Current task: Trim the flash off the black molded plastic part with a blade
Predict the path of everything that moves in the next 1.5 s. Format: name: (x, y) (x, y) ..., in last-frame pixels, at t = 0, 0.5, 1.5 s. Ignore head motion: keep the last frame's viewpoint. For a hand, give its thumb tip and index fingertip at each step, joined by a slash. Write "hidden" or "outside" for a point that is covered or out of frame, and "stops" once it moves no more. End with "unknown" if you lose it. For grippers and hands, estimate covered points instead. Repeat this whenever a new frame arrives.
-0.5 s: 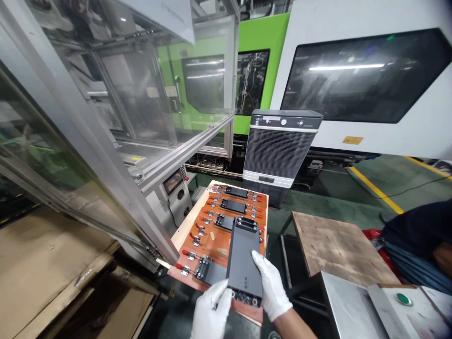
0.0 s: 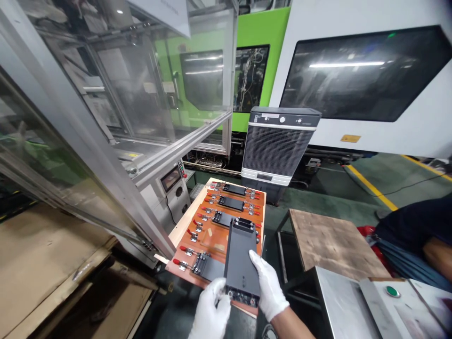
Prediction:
black molded plastic part: (242, 262) (242, 274) (232, 275)
thin trimming blade: hidden (258, 268) (242, 290)
right hand: (251, 251)/(247, 252) (260, 261)/(251, 267) (256, 304)/(259, 319)

